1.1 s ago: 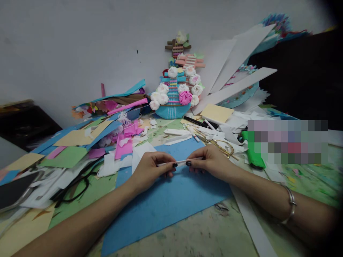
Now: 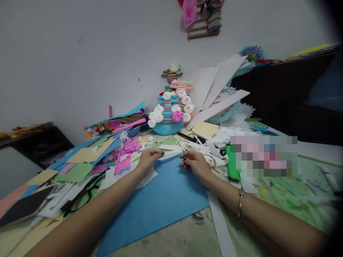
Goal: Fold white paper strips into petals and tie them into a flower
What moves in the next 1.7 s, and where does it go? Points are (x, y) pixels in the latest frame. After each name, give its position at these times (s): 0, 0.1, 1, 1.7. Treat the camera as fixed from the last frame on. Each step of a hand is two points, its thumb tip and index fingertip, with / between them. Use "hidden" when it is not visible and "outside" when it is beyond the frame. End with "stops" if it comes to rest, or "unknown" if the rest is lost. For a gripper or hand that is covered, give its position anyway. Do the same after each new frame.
left hand: (165, 154)/(163, 155) (167, 153)/(165, 154) (165, 157)/(163, 156) (169, 158)/(172, 158)

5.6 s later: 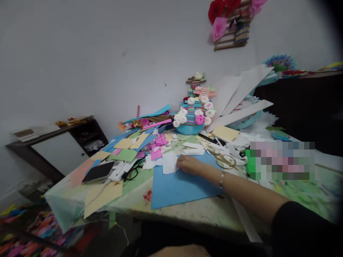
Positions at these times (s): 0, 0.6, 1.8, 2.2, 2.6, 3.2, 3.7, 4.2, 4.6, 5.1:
wide white paper strip: (173, 162) (179, 166) (187, 170) (189, 162) (190, 156) (188, 176) (190, 179) stops
right hand: (183, 166)/(180, 170) (184, 167)/(182, 169) (192, 171)/(192, 173) (194, 162)/(192, 165) (194, 158)/(194, 161) (200, 188)/(195, 186) (201, 192)/(198, 191) (199, 190)/(195, 197) (199, 194)/(196, 193) (199, 197)/(199, 201)

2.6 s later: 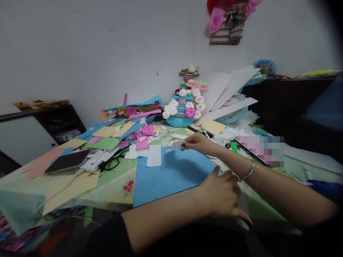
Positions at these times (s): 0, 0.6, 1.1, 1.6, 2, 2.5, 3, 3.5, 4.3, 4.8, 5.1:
wide white paper strip: (177, 146) (175, 165) (176, 169) stops
left hand: (258, 223)/(236, 190) (179, 183)/(180, 181) (175, 185)/(181, 182) (178, 183)/(181, 187) (178, 185)/(180, 187) (178, 184)/(182, 190) (177, 183)/(179, 187) (177, 184)/(178, 185) (177, 181)/(177, 183) (179, 202)/(183, 189) (180, 207)/(182, 188)
right hand: (182, 146)/(182, 150) (185, 177)/(180, 175) (186, 181)/(183, 180) (184, 179)/(180, 185) (184, 183)/(181, 182) (184, 185)/(184, 190) (184, 184)/(181, 186) (183, 183)/(181, 181) (183, 182)/(179, 184) (184, 182)/(178, 179) (183, 182)/(180, 180)

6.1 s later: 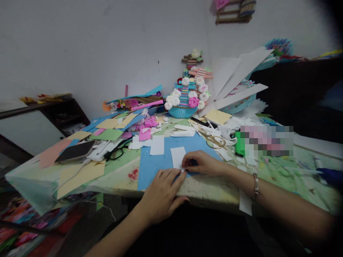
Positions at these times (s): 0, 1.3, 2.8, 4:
wide white paper strip: (178, 158) (178, 159) (182, 164) (170, 158)
left hand: (188, 199)/(188, 174) (178, 214)/(187, 177) (180, 210)/(185, 178) (170, 166)/(175, 166)
right hand: (186, 169)/(183, 168) (183, 170)/(185, 164) (178, 153)/(177, 151) (189, 162)/(175, 155)

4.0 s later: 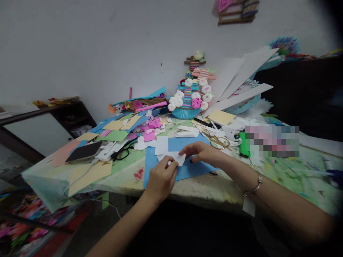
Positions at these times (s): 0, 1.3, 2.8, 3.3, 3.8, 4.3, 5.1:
wide white paper strip: (174, 158) (176, 164) (174, 164) (174, 164) (174, 164) (175, 165) (176, 166)
left hand: (175, 166)/(179, 166) (177, 175)/(179, 178) (180, 187)/(181, 178) (186, 203)/(182, 180) (188, 206)/(185, 180) (188, 207)/(185, 180) (187, 215)/(186, 180)
right hand: (194, 163)/(179, 156) (187, 173)/(181, 180) (182, 173)/(182, 172) (182, 174)/(182, 172) (183, 173)/(182, 172) (182, 175)/(189, 170) (186, 168)/(192, 164)

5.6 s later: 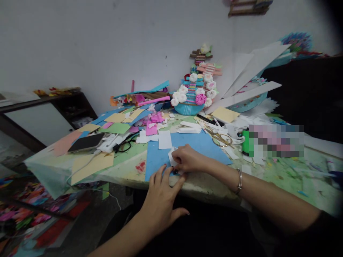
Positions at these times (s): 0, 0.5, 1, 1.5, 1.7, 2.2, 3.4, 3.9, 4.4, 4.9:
wide white paper strip: (173, 158) (174, 158) (178, 160) (177, 161) (178, 160) (176, 163) (173, 159) (173, 160) (177, 164) (176, 164)
left hand: (184, 211)/(186, 176) (184, 210)/(187, 174) (184, 209)/(187, 174) (190, 208)/(187, 174) (191, 206)/(188, 174) (168, 179)/(168, 169) (162, 167)/(165, 166) (162, 168)/(164, 167) (166, 172)/(169, 168) (165, 171)/(168, 172)
right hand: (177, 167)/(180, 165) (174, 167)/(179, 163) (176, 159)/(186, 157) (185, 166)/(193, 161) (186, 155)/(193, 154) (189, 153)/(184, 153) (190, 161)/(187, 159) (187, 156)/(184, 158) (192, 162)/(188, 164) (190, 169)/(187, 165)

